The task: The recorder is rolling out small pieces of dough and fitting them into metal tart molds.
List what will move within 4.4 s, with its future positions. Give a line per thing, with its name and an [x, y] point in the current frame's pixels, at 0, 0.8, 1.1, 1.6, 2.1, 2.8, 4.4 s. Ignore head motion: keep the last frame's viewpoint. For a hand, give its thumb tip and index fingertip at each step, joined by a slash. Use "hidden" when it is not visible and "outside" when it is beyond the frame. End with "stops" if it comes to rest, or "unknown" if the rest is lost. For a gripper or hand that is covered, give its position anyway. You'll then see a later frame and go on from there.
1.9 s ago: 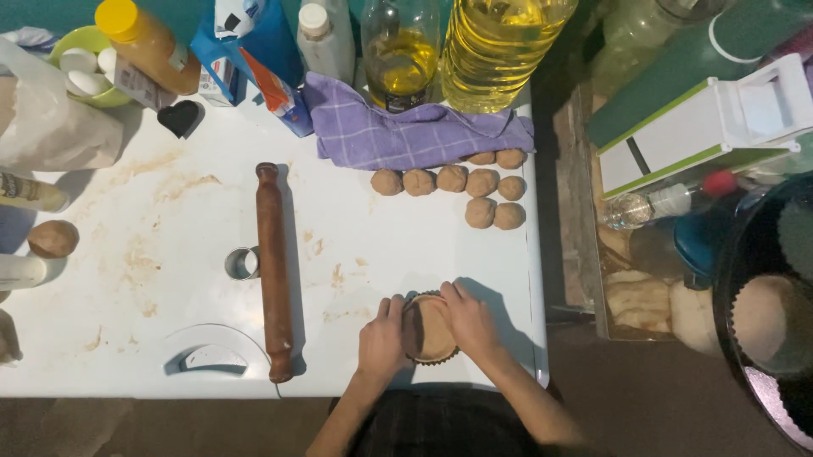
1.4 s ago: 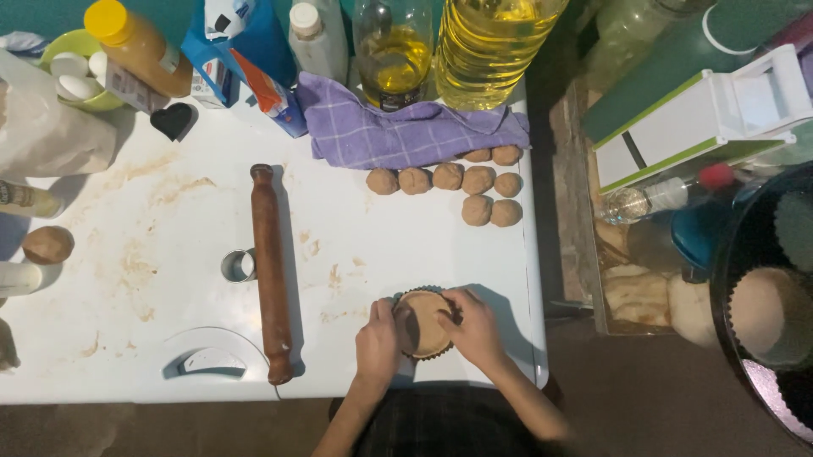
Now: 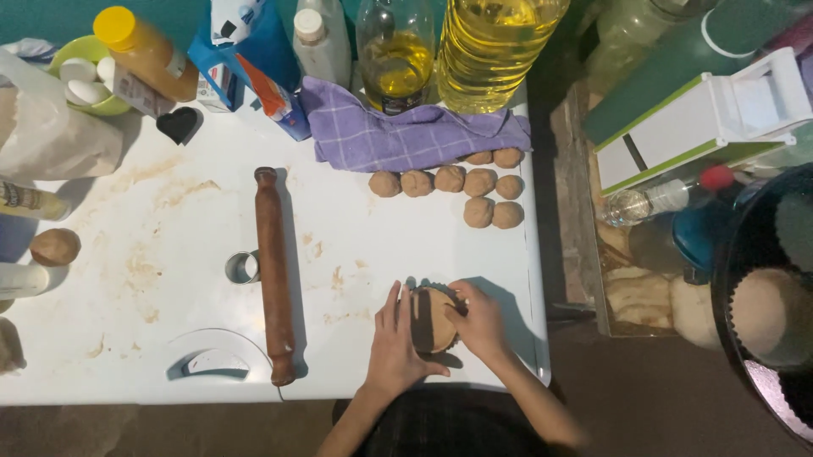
left hand: [446, 374]/[401, 284] [444, 353]/[408, 287] [449, 350]/[405, 289] [454, 357]/[398, 288] [444, 362]/[409, 281] [446, 375]/[397, 284] [428, 351]/[413, 275]
right hand: [444, 309]/[453, 285] [435, 292]/[443, 284] [446, 296]/[455, 287] [450, 294]/[460, 286] [446, 300]/[458, 294] [442, 304]/[461, 289] [447, 344]/[435, 335]

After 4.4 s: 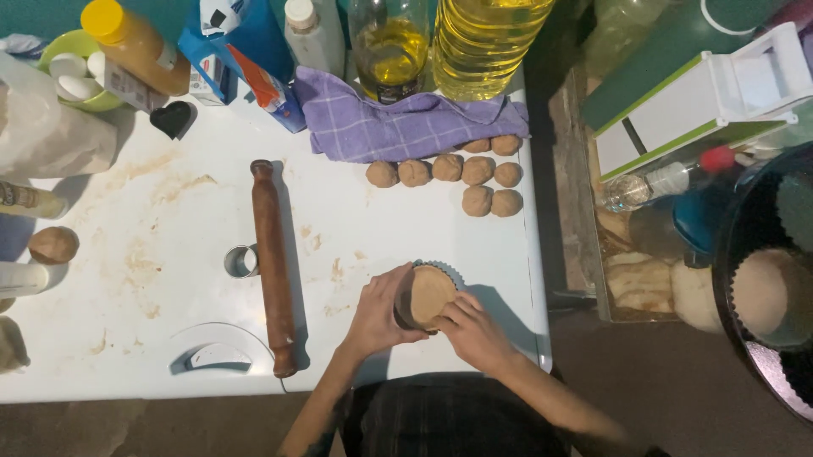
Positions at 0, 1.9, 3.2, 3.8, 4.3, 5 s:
fluted metal tart mold lined with dough: [427, 297] [773, 301] [762, 289] stops
wooden rolling pin: [273, 268] [273, 268] [269, 263] [402, 285] [394, 244] [406, 303]
small piece of brown dough: [381, 174] [371, 167] [405, 277] [414, 262] [414, 262] [423, 296]
left hand: [426, 339]/[409, 264] [373, 177]/[352, 163] [296, 309]/[258, 312] [366, 308]/[350, 272] [349, 223]/[334, 214] [373, 327]/[362, 294]
right hand: [445, 332]/[434, 323] [776, 296]/outside [385, 299]/[400, 240] [445, 293]/[449, 253] [424, 207]/[441, 163] [438, 309]/[460, 256]

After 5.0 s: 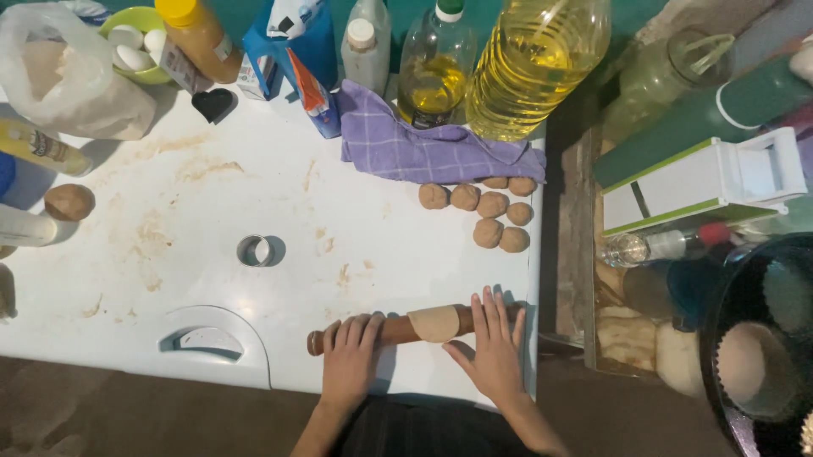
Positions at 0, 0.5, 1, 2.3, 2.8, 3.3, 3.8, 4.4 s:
wooden rolling pin: [417, 328] [406, 326] [357, 389] [425, 284] [427, 316] [425, 326] [425, 305] [421, 317]
small piece of brown dough: [434, 324] [447, 290] [441, 295] [445, 292] [447, 311] [437, 327] [430, 303] [445, 294]
left hand: [380, 345]/[376, 311] [368, 341]/[377, 315] [309, 406]/[320, 375] [394, 254]/[373, 221] [409, 340]/[383, 300] [398, 343]/[396, 308] [405, 329]/[399, 294] [444, 349]/[452, 304]
right hand: [448, 339]/[480, 291] [463, 284]/[460, 277] [471, 303]/[466, 292] [483, 256]/[500, 222] [485, 328]/[511, 294] [450, 343]/[444, 309] [439, 299]/[435, 284] [435, 267]/[434, 278]

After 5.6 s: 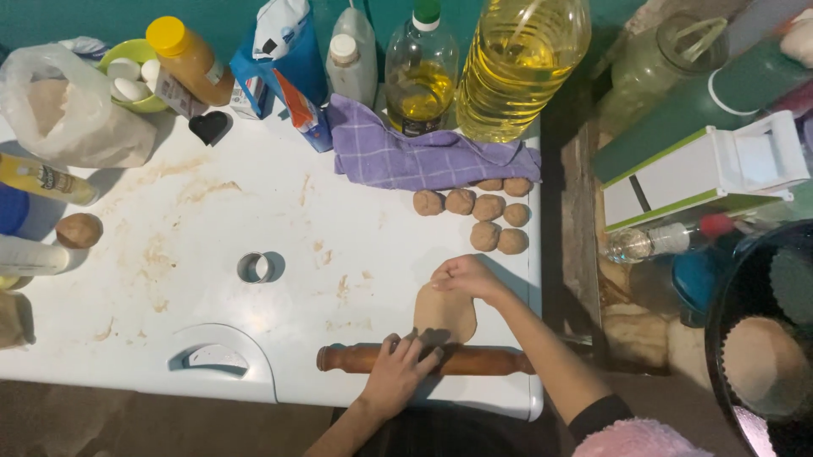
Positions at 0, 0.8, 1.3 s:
wooden rolling pin: [426, 359] [415, 380] [295, 299]
left hand: [421, 371]/[436, 345] [384, 403]/[377, 367] [315, 334]/[289, 334]
right hand: [435, 288]/[434, 283] [468, 290]/[477, 257] outside

